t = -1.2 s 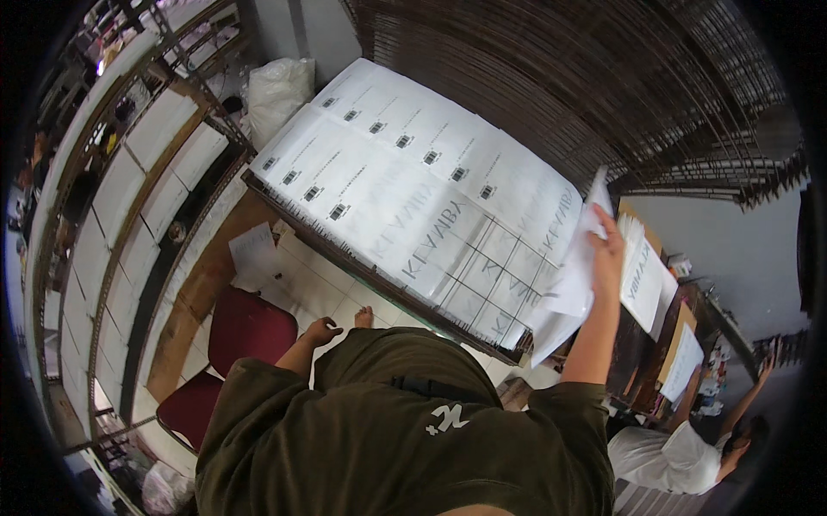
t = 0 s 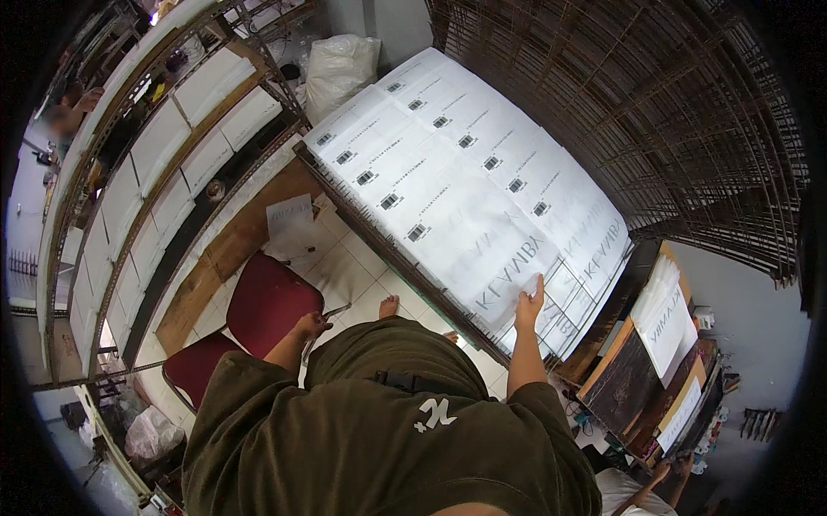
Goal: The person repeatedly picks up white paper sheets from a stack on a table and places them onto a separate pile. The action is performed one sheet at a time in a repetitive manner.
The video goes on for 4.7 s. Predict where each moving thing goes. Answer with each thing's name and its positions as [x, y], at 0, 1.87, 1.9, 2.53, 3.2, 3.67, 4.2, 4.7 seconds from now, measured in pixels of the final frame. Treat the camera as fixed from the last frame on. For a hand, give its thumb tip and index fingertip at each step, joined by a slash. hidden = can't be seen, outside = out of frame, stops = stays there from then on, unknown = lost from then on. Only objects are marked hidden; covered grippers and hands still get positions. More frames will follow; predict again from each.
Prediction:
white KLAMBY printed sheet: hidden [692, 429] [692, 429] [692, 429] [645, 364] [580, 296] [527, 257] [505, 266]
left hand: [332, 326]/[324, 323] [395, 303]/[389, 297] [397, 305]/[390, 298] [379, 323]/[372, 314] [385, 329]/[376, 319] [361, 323]/[352, 317] [353, 318]/[344, 311] [349, 318]/[340, 311]
right hand: [521, 295]/[540, 275] [583, 397]/[588, 398] [585, 398]/[590, 399] [632, 397]/[625, 398] [662, 356]/[678, 352] [595, 299]/[595, 245] [578, 314]/[597, 287] [541, 319]/[560, 298]

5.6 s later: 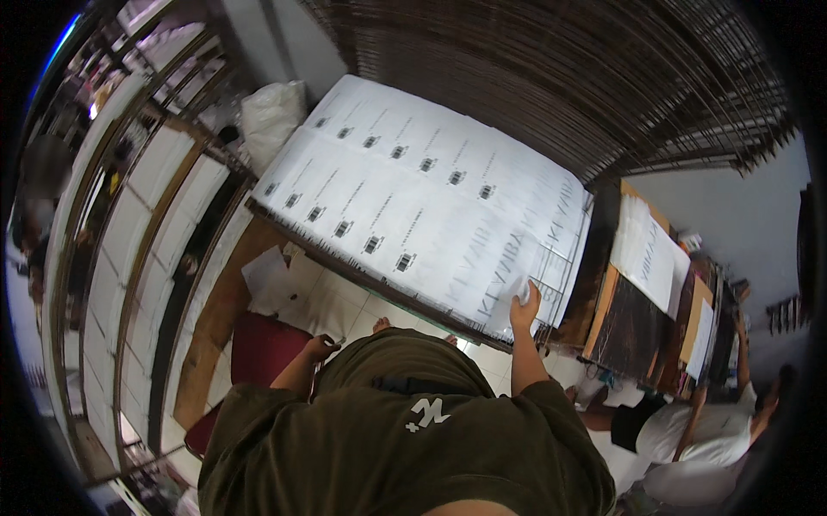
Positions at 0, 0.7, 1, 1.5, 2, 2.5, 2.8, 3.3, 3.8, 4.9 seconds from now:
white KLAMBY printed sheet: hidden [720, 341] [720, 341] [720, 341] [647, 322] [632, 334] [574, 290] [494, 236] [504, 278] [497, 282]
left hand: [341, 347]/[330, 343] [340, 319]/[332, 316] [356, 315]/[349, 312] [371, 324]/[363, 319] [370, 337]/[360, 332] [364, 339]/[355, 336] [351, 338]/[342, 335] [352, 342]/[343, 339] [352, 349]/[342, 345] [355, 356]/[343, 354]
right hand: [518, 298]/[531, 282] [531, 370]/[547, 368] [552, 368]/[566, 368] [633, 355]/[624, 350] [606, 338]/[602, 339] [668, 321]/[685, 320] [629, 271]/[636, 228] [612, 266]/[612, 196] [555, 295]/[566, 268] [548, 285]/[565, 269]

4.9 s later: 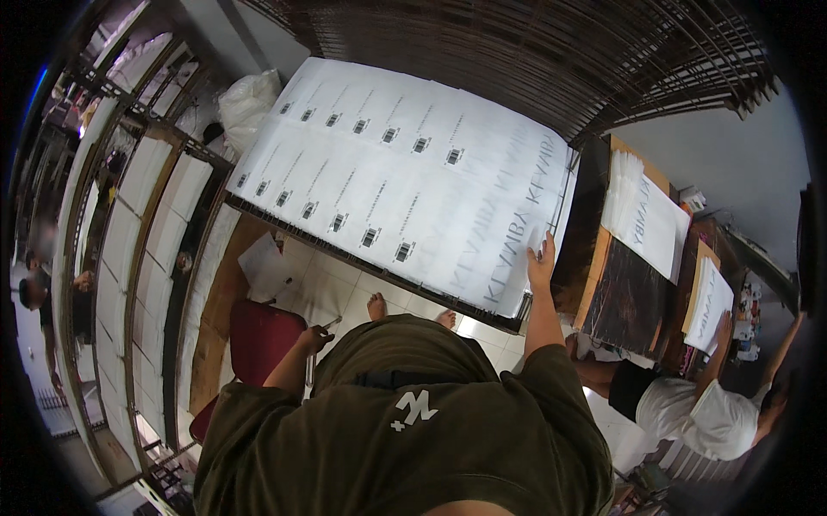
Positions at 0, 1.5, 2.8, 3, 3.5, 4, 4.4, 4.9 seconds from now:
left hand: [335, 337]/[325, 335] [320, 306]/[314, 313] [310, 485]/[325, 465] outside [581, 510]/[602, 479] [388, 319]/[378, 312] [361, 326]/[354, 325] [375, 323]/[370, 318]
right hand: [531, 252]/[548, 234] [526, 276]/[545, 278] [569, 326]/[581, 330] [586, 318]/[594, 322] [584, 318]/[591, 319] [576, 328]/[591, 323] [576, 329]/[592, 324] [614, 309]/[620, 316]

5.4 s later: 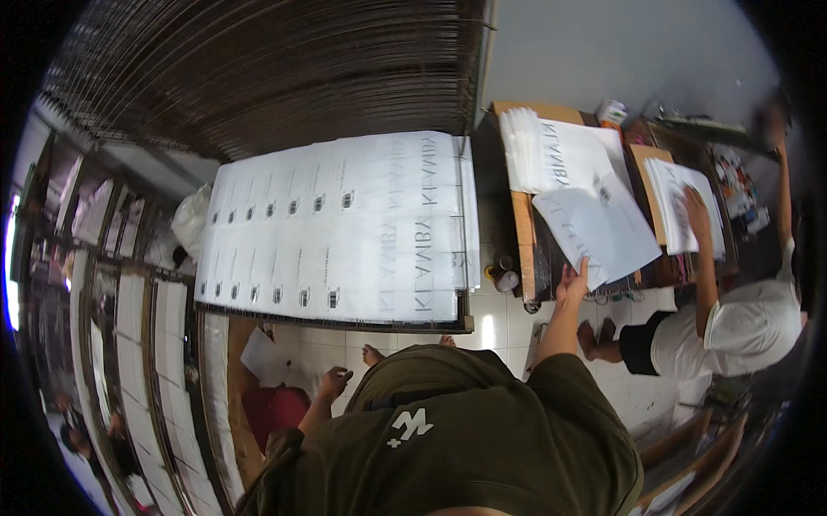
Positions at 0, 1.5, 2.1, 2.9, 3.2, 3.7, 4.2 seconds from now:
white KLAMBY printed sheet: [596, 232] [417, 180] [424, 194] [420, 187] [427, 187] [416, 187] [416, 187]
left hand: [352, 375]/[345, 371] [378, 246]/[372, 233] [381, 251]/[381, 245] [377, 244]/[374, 239] [386, 249]/[376, 238] [343, 356]/[335, 350] [356, 364]/[347, 362]
right hand: [586, 258]/[587, 257] [481, 230]/[484, 223] [482, 239]/[484, 233] [476, 235]/[480, 229] [487, 231]/[495, 226] [499, 222]/[503, 222] [523, 285]/[552, 270]

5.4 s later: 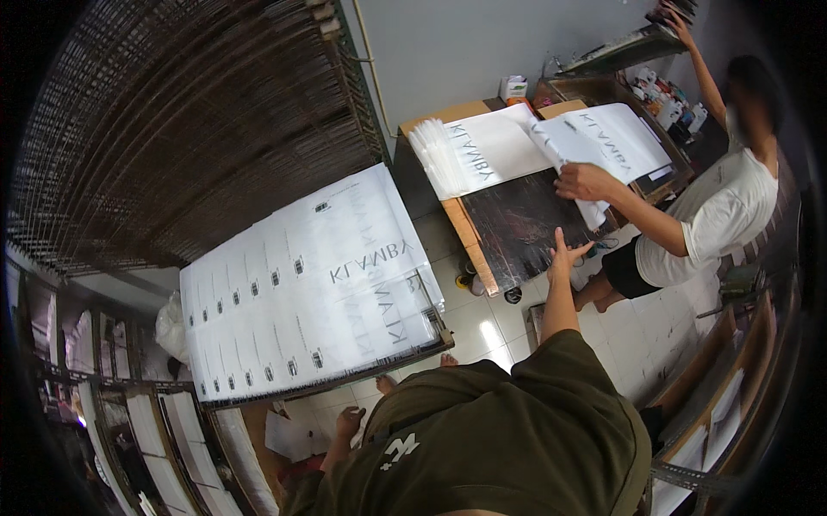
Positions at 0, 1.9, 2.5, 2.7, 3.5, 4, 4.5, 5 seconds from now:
white KLAMBY printed sheet: [575, 168] [358, 267] [364, 261] stops
wire drying rack shelf: hidden hidden hidden [192, 152] [199, 159] [286, 287] [300, 285] [300, 300]
left hand: [363, 411]/[356, 409] [348, 328]/[340, 315] [330, 305]/[314, 293] [256, 245]/[239, 225] [181, 160]/[165, 127] [301, 366]/[296, 364] [366, 382]/[351, 373] [357, 438]/[345, 435]
right hand: [558, 231]/[585, 241] [435, 300]/[442, 292] [441, 298]/[458, 282] [464, 298]/[477, 284] [486, 293]/[491, 287] [516, 295]/[520, 292] [523, 290]/[533, 281] [524, 247]/[541, 245]

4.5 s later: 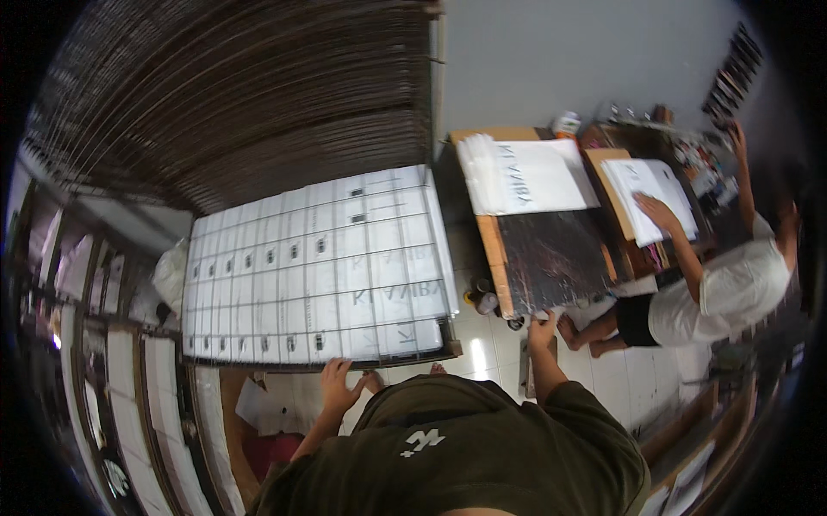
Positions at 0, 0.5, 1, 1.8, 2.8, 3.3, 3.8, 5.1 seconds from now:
white KLAMBY printed sheet: [650, 200] [650, 200] [555, 248] [240, 305] [184, 260] [216, 248] [224, 242] [224, 242]
left hand: [363, 376]/[350, 364] [336, 428]/[324, 423] [340, 423]/[326, 416] [314, 430]/[306, 427] [307, 463]/[306, 468] [301, 465]/[302, 471] [293, 448]/[295, 451] [324, 403]/[318, 399]
right hand: [531, 317]/[543, 311] [542, 276]/[558, 278] [540, 263]/[542, 262] [302, 218]/[290, 201] [231, 241]/[231, 225] [262, 238]/[265, 223] [263, 255]/[264, 238] [534, 267]/[554, 272]

